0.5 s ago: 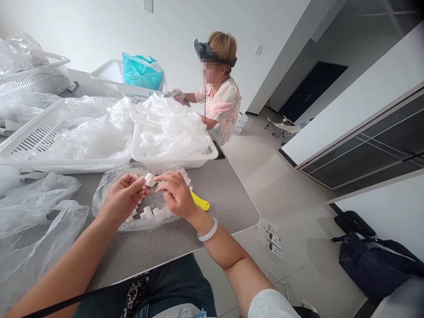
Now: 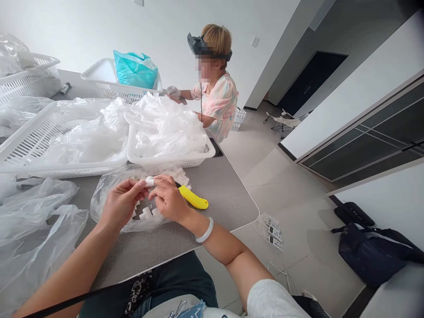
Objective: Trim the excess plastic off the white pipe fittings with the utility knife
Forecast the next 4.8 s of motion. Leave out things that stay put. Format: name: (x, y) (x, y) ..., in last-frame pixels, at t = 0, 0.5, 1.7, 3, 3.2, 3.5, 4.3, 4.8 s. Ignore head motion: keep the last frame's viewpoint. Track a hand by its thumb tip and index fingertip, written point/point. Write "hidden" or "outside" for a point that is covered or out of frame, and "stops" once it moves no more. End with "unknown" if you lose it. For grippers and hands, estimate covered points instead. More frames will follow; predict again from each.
white plastic tee fitting: (150, 181) (145, 195) (148, 198) (144, 190) (145, 190) (140, 190) hidden hidden
left hand: (147, 180)/(141, 189) (145, 200)/(139, 196) (145, 200)/(146, 194) unknown
right hand: (152, 194)/(145, 203) (151, 193)/(145, 189) (159, 189)/(154, 189) (139, 192)/(143, 190) (136, 196)/(139, 191) (151, 185)/(146, 187) (134, 183)/(134, 172) (94, 127)/(101, 119)

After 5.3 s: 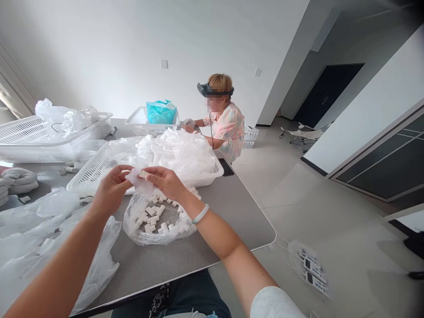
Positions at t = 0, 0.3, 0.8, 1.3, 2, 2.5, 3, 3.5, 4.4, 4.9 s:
small translucent plastic bag: (140, 180) (152, 185) (156, 202) (158, 209) (159, 181) (178, 151) (179, 157) hidden hidden hidden
left hand: (139, 179)/(134, 171) (135, 187)/(128, 190) (155, 195)/(151, 194) (154, 191)/(148, 190) (138, 167)/(142, 171) (175, 142)/(180, 141) (168, 158)/(173, 146) (168, 234)/(175, 223) (171, 208)/(172, 205) (168, 206)/(171, 204)
right hand: (138, 174)/(140, 170) (170, 185)/(168, 182) (167, 221)/(162, 215) (169, 221)/(168, 208) (173, 189)/(175, 167) (187, 145)/(189, 147) (186, 145)/(182, 144) (180, 227)/(173, 220) (167, 206)/(166, 202) (174, 207)/(166, 209)

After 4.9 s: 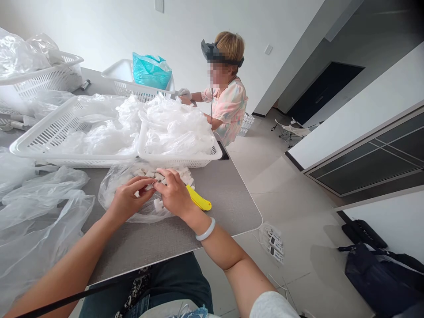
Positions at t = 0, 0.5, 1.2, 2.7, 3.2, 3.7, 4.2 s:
white plastic tee fitting: (153, 185) (145, 180) (149, 182) (149, 183) (153, 183) (150, 180) (147, 179)
left hand: (154, 186)/(157, 184) (149, 181)/(148, 178) (148, 179)/(147, 178) (149, 182)/(146, 180) (156, 188)/(153, 180) (149, 183)/(150, 178) (153, 188)/(148, 172)
right hand: (161, 187)/(151, 189) (169, 180)/(158, 183) (156, 195)/(144, 205) (158, 182)/(156, 178) (151, 183)/(149, 188) (162, 184)/(152, 185) (161, 178)/(157, 178)

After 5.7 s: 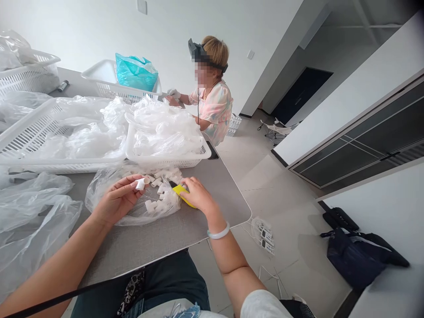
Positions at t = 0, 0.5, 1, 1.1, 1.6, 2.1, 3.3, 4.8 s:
yellow utility knife: (182, 193) (187, 183) (164, 174) (164, 175) (158, 177) (157, 179) (160, 187) (157, 187)
left hand: (137, 181)/(139, 178) (142, 184)/(144, 176) (146, 189)/(145, 181) (146, 188)/(146, 181) (135, 180)/(138, 169) (146, 190)/(145, 178) (147, 192)/(150, 180) (142, 186)/(142, 175)
right hand: (181, 191)/(179, 185) (189, 189)/(176, 177) (163, 179)/(154, 172) (162, 180)/(154, 173) (155, 183)/(148, 179) (151, 186)/(148, 184) (139, 189)/(156, 191) (142, 189)/(157, 193)

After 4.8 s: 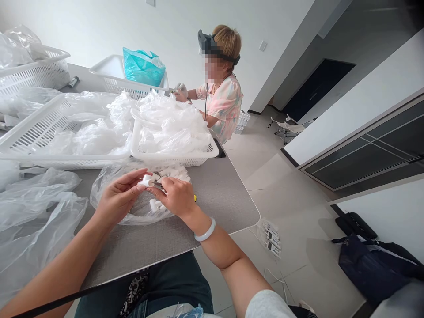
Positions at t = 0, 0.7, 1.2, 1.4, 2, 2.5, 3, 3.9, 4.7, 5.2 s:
left hand: (146, 185)/(147, 173) (141, 185)/(140, 180) (138, 183)/(141, 179) (141, 188)/(143, 183) (146, 191)/(141, 187) (143, 185)/(142, 180) (141, 181)/(150, 179) (149, 190)/(149, 178) (146, 190)/(150, 176) (148, 189)/(154, 179)
right hand: (147, 187)/(162, 191) (145, 188)/(162, 193) (147, 188)/(162, 192) (146, 188)/(162, 192) (146, 187)/(161, 193) (147, 183)/(163, 194) (142, 190)/(160, 193) (142, 190)/(161, 193) (138, 195)/(158, 196) (145, 190)/(161, 194)

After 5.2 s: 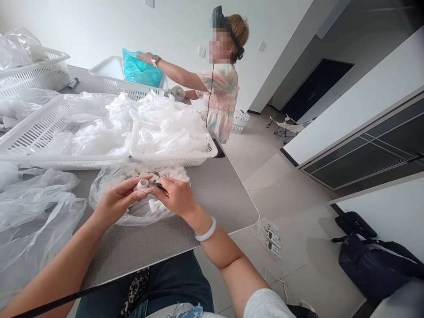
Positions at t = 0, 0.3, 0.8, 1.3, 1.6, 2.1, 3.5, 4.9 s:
yellow utility knife: (162, 188) (160, 187) (159, 186) (164, 183) (163, 185) (161, 185) (164, 185) (187, 198)
white plastic tee fitting: (143, 185) (143, 186) (144, 183) (148, 182) (147, 185) (147, 185) (144, 186) (125, 189)
left hand: (147, 189)/(153, 179) (145, 189)/(152, 179) (146, 187)/(148, 180) (146, 186)/(153, 177) (145, 187)/(150, 181) (143, 185)/(151, 180) (140, 186)/(146, 182) (118, 183)/(122, 187)
right hand: (144, 190)/(161, 194) (144, 190)/(160, 195) (142, 188)/(161, 195) (147, 184)/(163, 192) (147, 187)/(161, 193) (147, 185)/(162, 193) (146, 190)/(168, 192) (138, 174)/(136, 185)

